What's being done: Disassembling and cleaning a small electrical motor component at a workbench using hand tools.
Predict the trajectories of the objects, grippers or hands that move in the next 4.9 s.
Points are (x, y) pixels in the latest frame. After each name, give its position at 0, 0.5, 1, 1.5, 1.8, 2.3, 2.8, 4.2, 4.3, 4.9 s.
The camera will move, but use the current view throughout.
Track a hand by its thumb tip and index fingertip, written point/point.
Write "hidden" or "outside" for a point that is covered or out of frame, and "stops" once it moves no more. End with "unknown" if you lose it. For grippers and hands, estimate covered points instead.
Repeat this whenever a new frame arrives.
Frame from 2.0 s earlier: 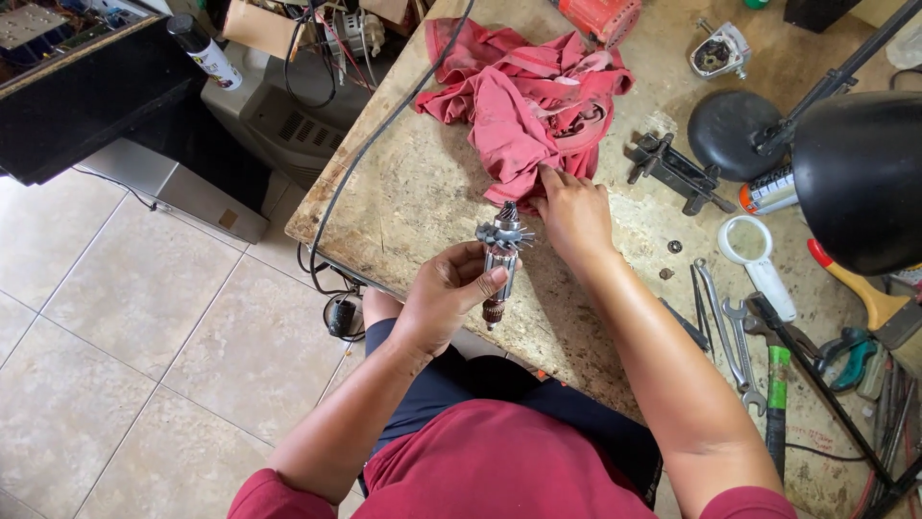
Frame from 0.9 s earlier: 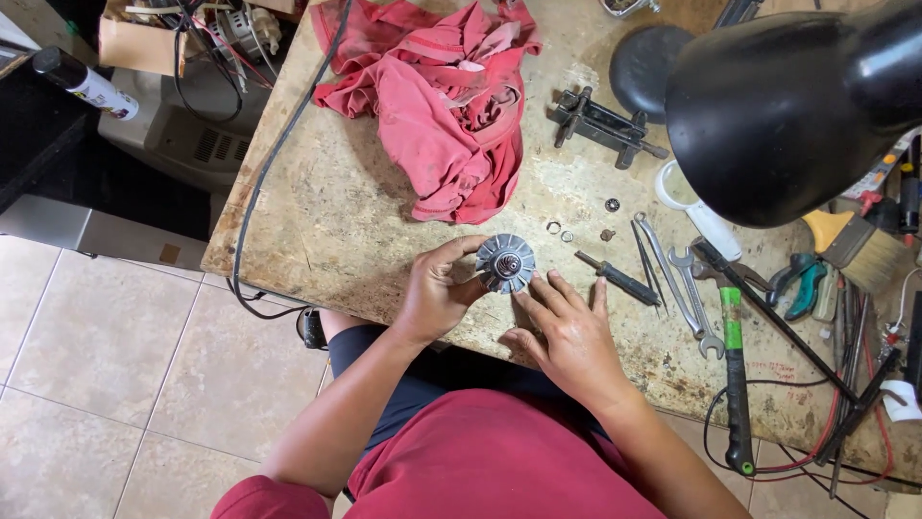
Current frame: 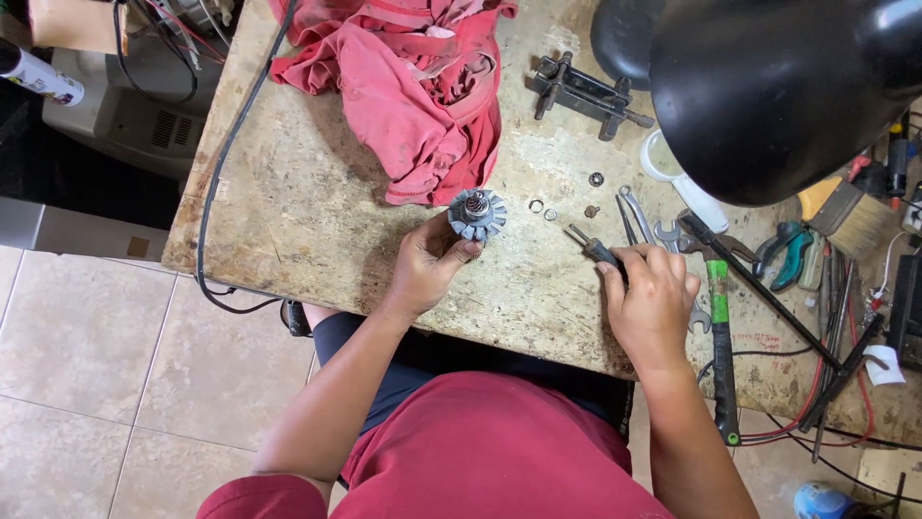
motor armature with fan: (474, 221) (401, 199) (407, 190) (404, 188) (403, 189) (446, 176) (443, 189) (528, 278) (529, 282) (534, 295)
red cloth rag: (408, 84) (396, 74) (390, 84) (390, 84) (390, 84) (394, 62) (416, 98) stops
dark-handled screwdriver: (602, 254) (471, 183) (510, 218) (530, 251) (515, 231) (536, 258) (557, 287) (685, 309) (693, 309) (655, 310)
left hand: (484, 242)/(477, 213) (397, 200)/(401, 192) (399, 188)/(398, 177) (399, 183)/(402, 176) (396, 186)/(402, 179) (443, 171)/(447, 164) (440, 189)/(446, 179) (528, 291)/(534, 268) (532, 292)/(538, 280) (542, 307)/(537, 306)
right hand: (601, 265)/(613, 256) (469, 193)/(466, 174) (514, 220)/(510, 207) (546, 249)/(538, 233) (526, 236)/(523, 217) (480, 226)/(480, 213) (562, 287)/(566, 272) (675, 299)/(735, 271) (683, 299)/(746, 279) (641, 300)/(700, 297)

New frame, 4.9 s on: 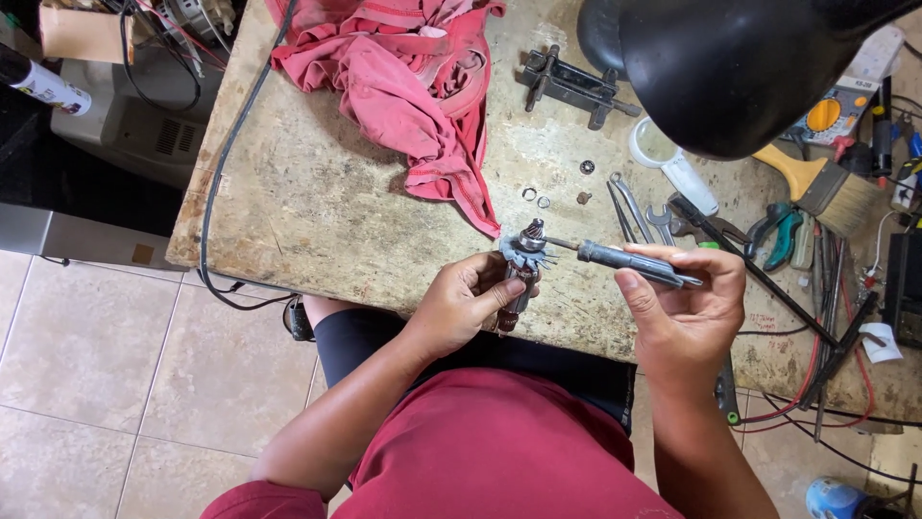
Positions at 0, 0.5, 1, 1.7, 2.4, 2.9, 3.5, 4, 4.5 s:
motor armature with fan: (520, 272) (514, 270) (505, 284) (495, 280) (541, 304) (539, 304) (542, 285) (539, 292) (541, 305)
dark-handled screwdriver: (622, 259) (603, 287) (614, 284) (621, 268) (602, 251) (588, 240) stops
left hand: (528, 283)/(524, 283) (501, 285)/(510, 274) (497, 284)/(506, 307) (482, 268)/(505, 267) (538, 285)/(558, 294) (557, 314)/(548, 297) (538, 286)/(544, 277) (551, 310)/(540, 276) (550, 325)/(552, 312)
right hand: (622, 270)/(678, 264) (587, 298)/(583, 273) (597, 303)/(591, 286) (601, 275)/(601, 261) (578, 271)/(553, 257) (575, 279)/(560, 263) (573, 290)/(573, 264) (578, 297)/(573, 267) (581, 312)/(566, 281)

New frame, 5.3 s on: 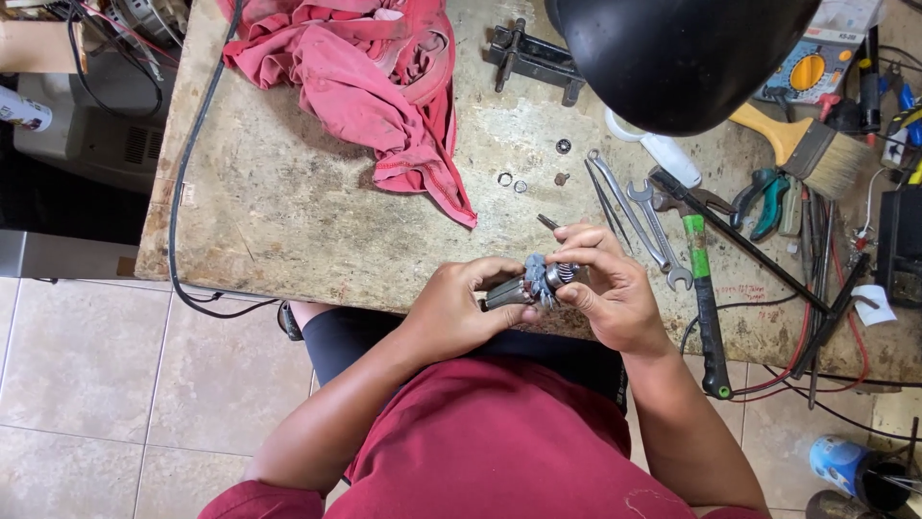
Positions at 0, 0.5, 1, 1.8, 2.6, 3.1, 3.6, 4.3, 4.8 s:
motor armature with fan: (519, 287) (511, 276) (476, 241) (472, 238) (475, 240) (469, 237) stops
left hand: (534, 314)/(524, 269) (514, 292)/(508, 261) (494, 247)/(477, 230) (460, 221)/(490, 216) (463, 228)/(484, 228) (453, 225)/(478, 224) (453, 225)/(476, 225) (458, 221)/(475, 222) (463, 223)/(479, 217)
right hand: (558, 290)/(552, 256) (536, 286)/(543, 252) (549, 262)/(549, 234) (519, 277)/(517, 258) (516, 276)/(513, 260) (513, 268)/(513, 259) stops

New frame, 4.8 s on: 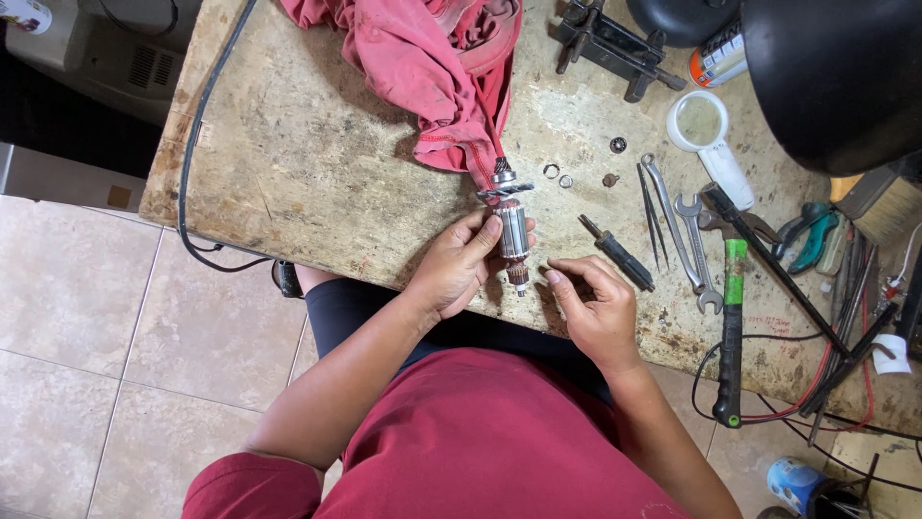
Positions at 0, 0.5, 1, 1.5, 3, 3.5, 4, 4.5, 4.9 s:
left hand: (506, 216)/(522, 211) (514, 232)/(516, 214) (509, 217)/(515, 206) (503, 216)/(505, 206) (520, 242)/(515, 221) (513, 228)/(515, 209) (517, 231)/(518, 209) stops
right hand: (550, 268)/(550, 262) (547, 270)/(548, 262) (575, 269)/(559, 264) (564, 269)/(556, 263) (555, 269)/(549, 267) stops

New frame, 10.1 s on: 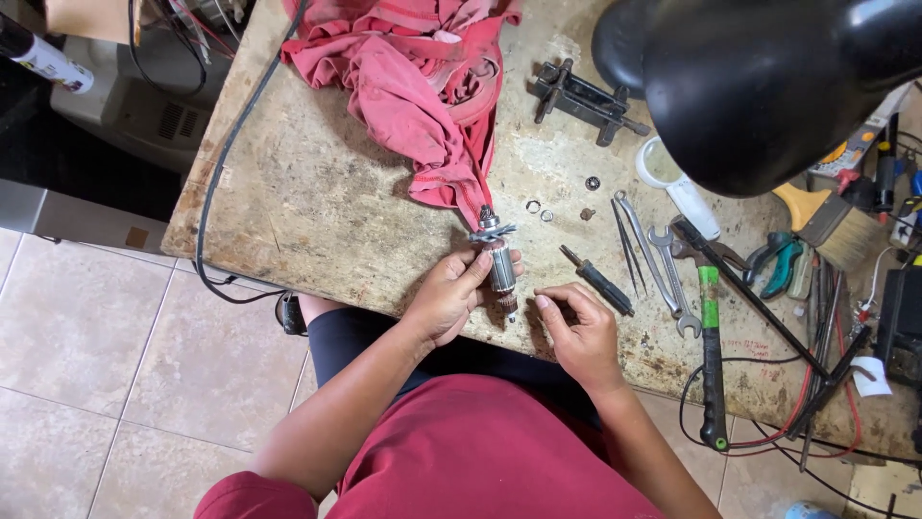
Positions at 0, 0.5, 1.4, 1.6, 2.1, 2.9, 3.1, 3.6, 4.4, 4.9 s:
motor armature with fan: (498, 264) (486, 267) (499, 279) (494, 274) (493, 284) (504, 273) (507, 270) (504, 279) (510, 310) (514, 293)
silver combination wrench: (647, 252) (647, 252) (647, 252) (647, 252) (647, 252) (633, 216) (630, 216) (638, 229) (574, 301) (559, 293)
left hand: (494, 251)/(513, 246) (501, 266)/(503, 251) (539, 291)/(518, 287) (537, 285)/(512, 297) (534, 288)/(513, 300) (510, 291)/(495, 280) (519, 292)/(499, 279) (531, 297)/(511, 285) (529, 345)/(515, 329) (539, 326)/(514, 304)
right hand: (540, 293)/(536, 292) (582, 287)/(580, 282) (589, 282)/(605, 266) (590, 281)/(606, 264) (590, 280)/(605, 264) (633, 248)/(635, 230) (630, 243)/(630, 224) (641, 232)/(637, 211) (574, 298)/(560, 288) (561, 294)/(554, 280)

